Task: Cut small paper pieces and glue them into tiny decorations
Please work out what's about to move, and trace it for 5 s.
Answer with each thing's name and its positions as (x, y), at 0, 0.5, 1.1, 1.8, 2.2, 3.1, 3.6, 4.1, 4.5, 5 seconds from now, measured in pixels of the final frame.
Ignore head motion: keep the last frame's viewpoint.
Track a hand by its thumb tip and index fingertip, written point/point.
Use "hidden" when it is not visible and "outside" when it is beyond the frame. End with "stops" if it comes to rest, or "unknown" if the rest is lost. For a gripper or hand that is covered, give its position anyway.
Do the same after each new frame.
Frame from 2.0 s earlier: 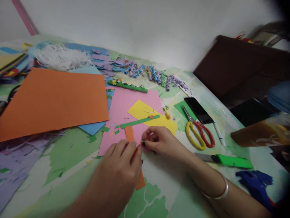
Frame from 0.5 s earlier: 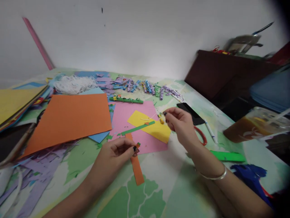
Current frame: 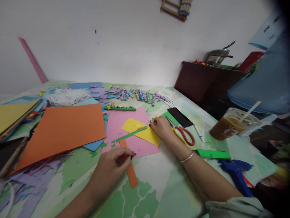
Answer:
tiny orange and green paper decoration: (134, 155) (134, 156) (133, 155) (133, 154) (139, 162) (136, 157) (138, 161) (139, 164) (142, 165) (142, 167)
small yellow paper ornament with string: (152, 121) (153, 122) (150, 134) (151, 140) stops
blue hot glue gun: (237, 171) (237, 171) (237, 171) (237, 171) (237, 168) (281, 177) (184, 185) (183, 185) (182, 183) (181, 183)
left hand: (130, 157)/(134, 158) (130, 158)/(136, 159) (131, 155)/(134, 158) (131, 155)/(133, 158) (133, 162)/(139, 164) (130, 160)/(135, 160) (131, 162)/(136, 161) (133, 166)/(138, 165) (133, 168)/(141, 166) (134, 167)/(141, 166)
right hand: (150, 122)/(152, 120) (155, 120)/(152, 124) (154, 133)/(150, 133) (159, 134)/(156, 133) (231, 167)/(252, 167) (282, 190)/(255, 178) (203, 203)/(167, 210) (201, 200)/(168, 211) (199, 197)/(168, 211) (198, 198)/(171, 214)

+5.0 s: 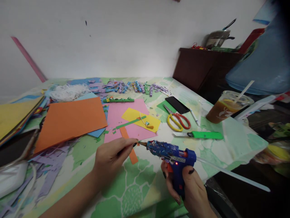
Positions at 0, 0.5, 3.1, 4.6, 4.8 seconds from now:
blue hot glue gun: (174, 156) (175, 156) hidden hidden (207, 156)
right hand: (185, 162)/(164, 177) (184, 163)/(165, 172) unknown

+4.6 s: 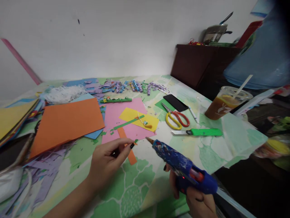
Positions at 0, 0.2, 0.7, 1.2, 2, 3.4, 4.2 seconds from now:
tiny orange and green paper decoration: (135, 142) (133, 141) (131, 141) (131, 139) (140, 146) (139, 149) (139, 151)
blue hot glue gun: hidden (206, 154) (231, 134) (227, 135) (224, 139) stops
left hand: (128, 145)/(132, 145) (127, 145)/(130, 145) (127, 145)/(130, 146) (127, 142)/(130, 142) (134, 148)/(136, 151) (136, 152)/(137, 153) (135, 154)/(137, 153)

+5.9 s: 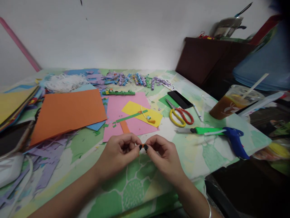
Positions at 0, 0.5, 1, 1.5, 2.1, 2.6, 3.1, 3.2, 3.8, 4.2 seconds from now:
tiny orange and green paper decoration: (143, 145) (144, 146) (145, 148) (145, 147) (144, 145) (144, 144) (142, 141) (140, 137) (145, 145) (146, 144)
left hand: (140, 147)/(141, 148) (142, 146)/(142, 150) (143, 148)/(142, 151) (143, 147)/(143, 151) (141, 146)/(142, 148) (142, 145)/(143, 148) (140, 142)/(141, 143) (137, 139)/(138, 139) (144, 146)/(144, 147) (144, 150)/(147, 145)
right hand: (146, 147)/(146, 150) (146, 148)/(147, 150) (149, 150)/(148, 150) (148, 148)/(149, 149) (149, 149)/(147, 150) (149, 149)/(148, 150) (149, 148)/(149, 153) (160, 141)/(161, 148) (149, 145)/(148, 148) (152, 143)/(152, 148)

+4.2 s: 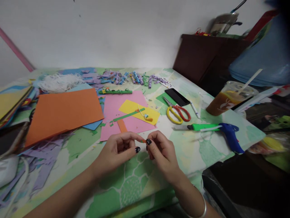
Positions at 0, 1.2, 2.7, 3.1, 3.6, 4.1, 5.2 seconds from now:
tiny orange and green paper decoration: (143, 141) (143, 145) (141, 144) (140, 144) (141, 141) (135, 119) hidden
left hand: (140, 148)/(144, 143) (140, 149)/(139, 149) (138, 146)/(137, 148) (137, 145)/(137, 146) (137, 139)/(138, 141) (123, 122)/(124, 122) (88, 123)/(91, 112)
right hand: (149, 141)/(148, 146) (145, 142)/(147, 147) (143, 142)/(144, 147) (143, 143)/(143, 147) (144, 139)/(145, 144) (140, 118)/(137, 121) (136, 106)/(138, 104)

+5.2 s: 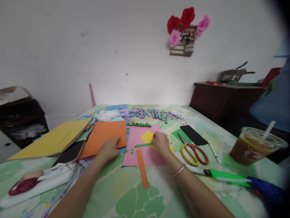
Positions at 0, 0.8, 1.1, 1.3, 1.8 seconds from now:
large orange paper sheet: (105, 135) (101, 128) (105, 131) (121, 138) hidden
left hand: (116, 148)/(120, 139) (102, 132)/(102, 131) (115, 135)/(115, 133) (132, 147)/(133, 147) (118, 136)/(117, 132)
right hand: (153, 139)/(155, 137) (145, 139)/(146, 138) (134, 140)/(133, 143) (133, 141)/(135, 137) unknown

